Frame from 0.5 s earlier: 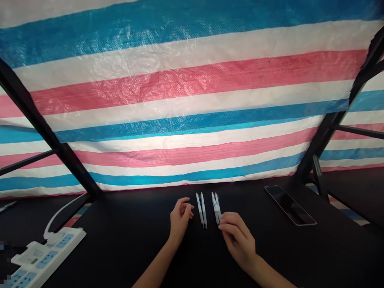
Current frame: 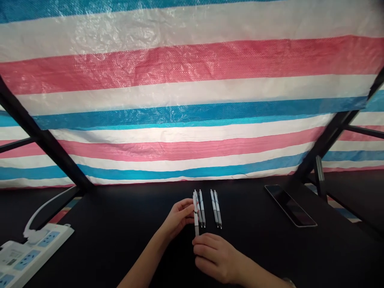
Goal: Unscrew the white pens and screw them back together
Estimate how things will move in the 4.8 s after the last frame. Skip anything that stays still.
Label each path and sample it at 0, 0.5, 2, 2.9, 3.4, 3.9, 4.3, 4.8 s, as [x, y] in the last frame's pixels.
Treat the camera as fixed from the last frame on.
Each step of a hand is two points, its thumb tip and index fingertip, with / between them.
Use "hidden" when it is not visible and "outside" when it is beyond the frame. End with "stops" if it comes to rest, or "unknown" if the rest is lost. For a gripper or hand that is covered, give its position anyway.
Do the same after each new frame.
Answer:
white pen with grey grip: [196, 216] [198, 226] [198, 226] [193, 223] [199, 226] stops
left hand: [195, 205]/[198, 206] [197, 208]/[198, 209] [196, 206]/[196, 207] [186, 198]/[185, 201] [195, 205]/[194, 207] [196, 206]/[196, 206] stops
right hand: [200, 262]/[194, 269] [203, 241]/[193, 248] [204, 242]/[199, 248] [203, 263]/[207, 257] [203, 253]/[208, 253] [205, 238]/[203, 248] stops

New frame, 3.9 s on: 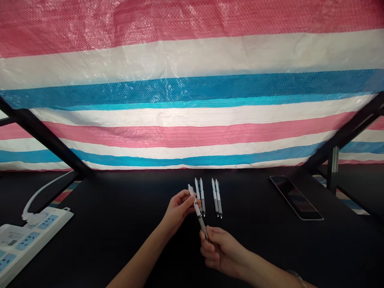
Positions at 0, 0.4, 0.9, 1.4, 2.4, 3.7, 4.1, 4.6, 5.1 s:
white pen with grey grip: [199, 213] [199, 214] [199, 213] [199, 212] [198, 219] [195, 200] [199, 200] stops
white pen with grey grip: [215, 198] [215, 198] [215, 198] [215, 198] [215, 198] [215, 198] [216, 199] [228, 206] [199, 222]
left hand: [195, 197]/[196, 197] [195, 197]/[196, 197] [196, 197]/[197, 198] [196, 198]/[197, 197] [197, 198]/[194, 188] [194, 199]/[190, 186] [197, 209]/[196, 191] [194, 206]/[193, 193] [192, 204]/[193, 202]
right hand: [204, 229]/[202, 239] [203, 225]/[199, 235] [203, 228]/[200, 236] [204, 226]/[198, 232] [207, 241]/[193, 234] [222, 230]/[207, 219] [218, 222]/[214, 226] [240, 218]/[239, 217] [213, 238]/[204, 237]

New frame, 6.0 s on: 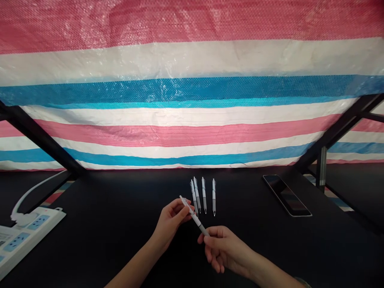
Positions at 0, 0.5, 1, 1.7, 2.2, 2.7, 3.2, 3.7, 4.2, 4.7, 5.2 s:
white pen with grey grip: [197, 220] [197, 222] [197, 222] [196, 222] [189, 214] [196, 222] [194, 217] [195, 216] [196, 217] [193, 226] [193, 225]
left hand: [189, 205]/[190, 202] [189, 205]/[190, 202] [189, 205]/[190, 202] [187, 204]/[188, 201] [172, 193]/[173, 191] [190, 207]/[191, 206] [188, 205]/[188, 203] [188, 204]/[189, 202] [188, 205]/[191, 204] [190, 206]/[187, 194] [190, 205]/[187, 194]
right hand: [204, 233]/[199, 244] [205, 232]/[201, 244] [206, 231]/[203, 241] [206, 233]/[203, 244] [205, 241]/[209, 244] [206, 230]/[204, 246] [208, 225]/[202, 237] [208, 224]/[203, 238] [208, 226]/[209, 246] [209, 225]/[198, 232] [208, 231]/[199, 233]

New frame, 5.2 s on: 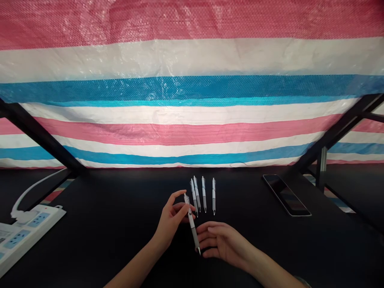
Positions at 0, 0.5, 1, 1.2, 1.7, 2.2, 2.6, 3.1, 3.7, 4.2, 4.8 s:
white pen with grey grip: [193, 224] [191, 217] [190, 194] stops
white pen with grey grip: [214, 196] [214, 196] [214, 196] [214, 196] [208, 199] [222, 199] [209, 207] [201, 212] [201, 214] [196, 218] [195, 219]
left hand: [189, 204]/[186, 193] [188, 196]/[185, 187] [195, 205]/[197, 185] [201, 218]/[208, 198] [201, 212]/[207, 203] [191, 199]/[193, 196] [194, 200]/[195, 199] [192, 199]/[193, 195] [191, 201]/[191, 204] [187, 199]/[189, 202] [187, 199]/[189, 204]
right hand: [208, 230]/[198, 232] [208, 229]/[199, 230] [208, 227]/[203, 231] [215, 218]/[208, 217] [213, 219]/[207, 220] [225, 209]/[220, 205] [220, 211]/[225, 215] [212, 220]/[205, 221] [206, 224]/[204, 229] [206, 231]/[204, 242] [206, 232]/[205, 238]

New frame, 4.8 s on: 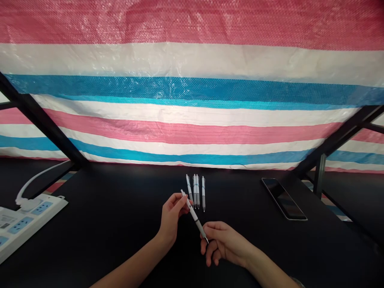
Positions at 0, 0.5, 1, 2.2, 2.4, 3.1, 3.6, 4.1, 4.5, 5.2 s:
left hand: [187, 196]/[188, 201] [188, 196]/[189, 201] [187, 196]/[189, 201] [190, 197]/[189, 204] [191, 197]/[190, 204] [187, 196]/[188, 201] [187, 195]/[187, 201] [188, 196]/[189, 202] [188, 196]/[190, 200] [191, 196]/[187, 185]
right hand: [204, 228]/[202, 234] [203, 229]/[201, 237] [203, 233]/[200, 239] [204, 228]/[204, 238] [204, 229]/[203, 241] [204, 229]/[204, 237] [204, 226]/[202, 235] [202, 237]/[205, 234] [204, 226]/[203, 236] [206, 223]/[197, 234]

